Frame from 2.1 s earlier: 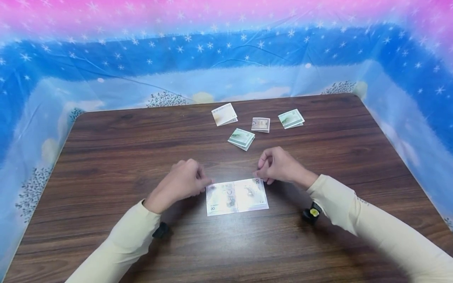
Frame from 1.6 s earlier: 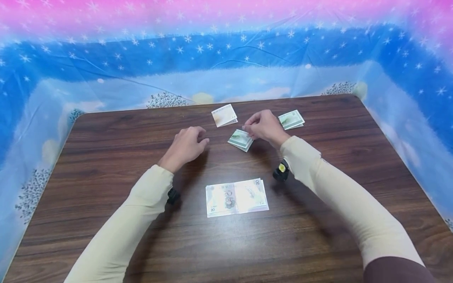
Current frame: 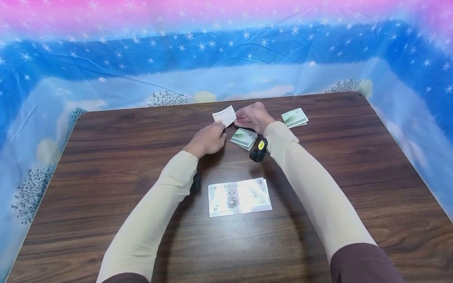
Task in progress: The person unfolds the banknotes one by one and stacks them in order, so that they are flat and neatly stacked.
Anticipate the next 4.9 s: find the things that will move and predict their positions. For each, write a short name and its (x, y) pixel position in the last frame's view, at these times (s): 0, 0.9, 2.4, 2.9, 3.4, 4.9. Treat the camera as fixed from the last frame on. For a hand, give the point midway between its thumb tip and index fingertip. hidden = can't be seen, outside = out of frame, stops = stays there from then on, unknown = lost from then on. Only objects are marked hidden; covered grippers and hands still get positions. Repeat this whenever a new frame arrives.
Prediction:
pale beige 20 banknote: (224, 117) (229, 128) (238, 161) (239, 166) (240, 170) (239, 195)
left hand: (221, 135) (223, 133) (236, 156) (227, 160) (217, 165) (211, 197)
right hand: (232, 115) (230, 129) (234, 161) (242, 161) (251, 166) (256, 189)

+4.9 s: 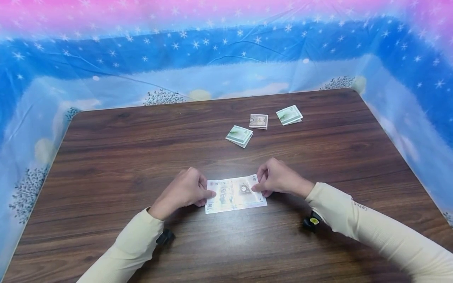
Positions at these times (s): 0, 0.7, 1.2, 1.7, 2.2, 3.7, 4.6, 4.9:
green 2 banknote: (239, 136) (239, 136) (239, 136) (240, 136) (237, 138) (234, 143) (235, 158) (235, 162)
left hand: (206, 194) (207, 186) (211, 158) (231, 144) (233, 148) (231, 141) (222, 155) (216, 159)
right hand: (252, 186) (250, 181) (250, 155) (249, 138) (244, 137) (233, 141) (239, 152) (246, 155)

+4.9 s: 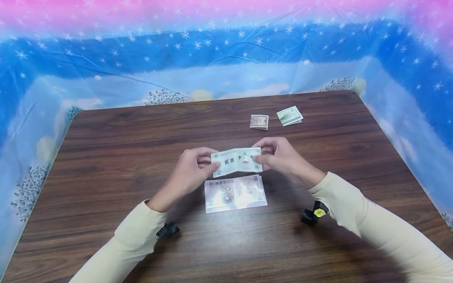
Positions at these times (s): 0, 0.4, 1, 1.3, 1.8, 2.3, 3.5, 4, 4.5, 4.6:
green 2 banknote: (236, 161) (235, 171) (235, 191) stops
green 2 banknote: (290, 116) (290, 116) (290, 116) (290, 116) (290, 116) (290, 116) (286, 118) (283, 124) (283, 128) (282, 129)
left hand: (217, 159) (212, 170) (211, 186) (211, 189) (212, 185) (212, 178) stops
right hand: (247, 155) (249, 166) (249, 184) (250, 185) (250, 181) (264, 154) (284, 124) (282, 127) (285, 130) (285, 130)

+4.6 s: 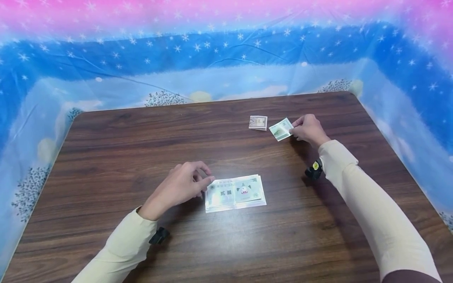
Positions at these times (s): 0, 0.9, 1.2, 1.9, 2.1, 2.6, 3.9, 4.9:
green 2 banknote: (281, 130) (267, 139) (254, 146) (236, 153) (235, 153) (234, 156) (234, 162) (233, 184)
left hand: (210, 178) (214, 164) (226, 162) (232, 158) (232, 155) (233, 154) (226, 156) (208, 178)
right hand: (284, 131) (270, 138) (258, 144) (238, 154) (233, 155) (230, 160) (233, 160) (248, 177)

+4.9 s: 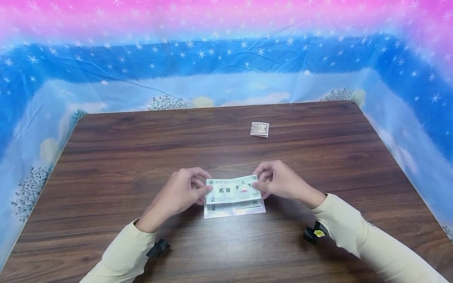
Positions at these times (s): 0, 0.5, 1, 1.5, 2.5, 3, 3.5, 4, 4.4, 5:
small brown banknote: (259, 130) (259, 130) (259, 130) (259, 130) (259, 130) (258, 130) (254, 134) (252, 132) (249, 139) (236, 162)
left hand: (209, 183) (208, 190) (209, 192) (208, 192) (207, 174) (206, 175) (207, 175) (208, 174) (213, 170) (230, 166)
right hand: (248, 183) (247, 189) (248, 189) (248, 190) (262, 129) (257, 129) (253, 133) (253, 131) (247, 139) (233, 159)

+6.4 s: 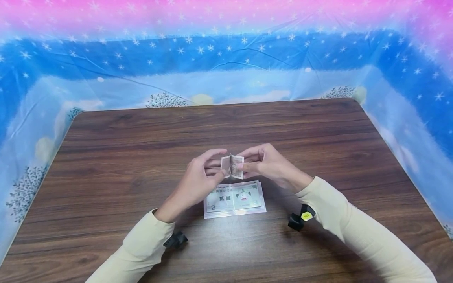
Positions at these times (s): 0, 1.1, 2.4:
small brown banknote: (232, 167) (233, 195) (233, 198)
left hand: (223, 161) (218, 189) (214, 198)
right hand: (232, 163) (246, 190) (245, 195)

